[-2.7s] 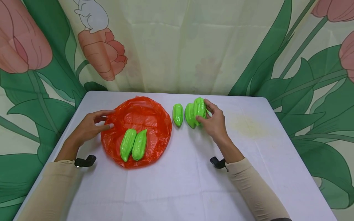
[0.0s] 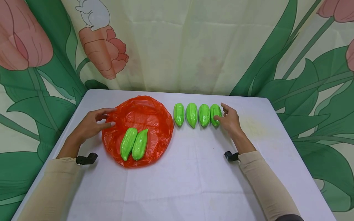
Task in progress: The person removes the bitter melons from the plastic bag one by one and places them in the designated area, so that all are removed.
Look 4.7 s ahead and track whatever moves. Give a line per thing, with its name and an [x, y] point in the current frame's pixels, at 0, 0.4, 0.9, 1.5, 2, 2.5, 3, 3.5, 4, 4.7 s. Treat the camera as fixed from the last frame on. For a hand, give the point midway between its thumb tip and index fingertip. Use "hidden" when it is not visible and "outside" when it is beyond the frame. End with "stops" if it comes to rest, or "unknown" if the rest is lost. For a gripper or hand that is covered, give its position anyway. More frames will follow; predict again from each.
green bitter melon: [140, 144] [140, 144] [140, 144] [140, 144] [140, 144] [140, 144] [139, 145] [142, 142] [146, 141] [153, 135]
right hand: [220, 109] [218, 107] [205, 109] [187, 115] [169, 122] [150, 135] [140, 142] [140, 141] [145, 141] [152, 134]

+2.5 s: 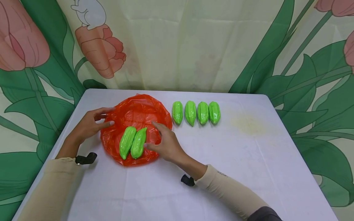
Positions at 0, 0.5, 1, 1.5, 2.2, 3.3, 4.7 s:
green bitter melon: [138, 143] [138, 143] [141, 141] [145, 139] [152, 133] [182, 115] [216, 106]
right hand: [149, 133] [139, 141] [139, 140] [143, 140] [150, 132] [183, 112] [220, 104]

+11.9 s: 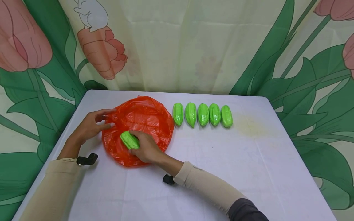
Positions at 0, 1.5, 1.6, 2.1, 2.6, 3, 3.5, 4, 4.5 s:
green bitter melon: [131, 141] [155, 121] [158, 120] [171, 113] [183, 108] [192, 106] [206, 103] [220, 103] [232, 104]
right hand: [129, 141] [155, 119] [158, 118] [172, 111] [186, 106] [195, 104] [209, 101] [224, 100] [237, 102]

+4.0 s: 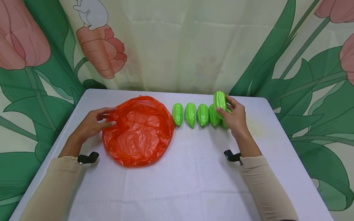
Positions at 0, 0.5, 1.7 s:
green bitter melon: [220, 104] [232, 105] [237, 115]
right hand: [224, 101] [237, 102] [241, 111]

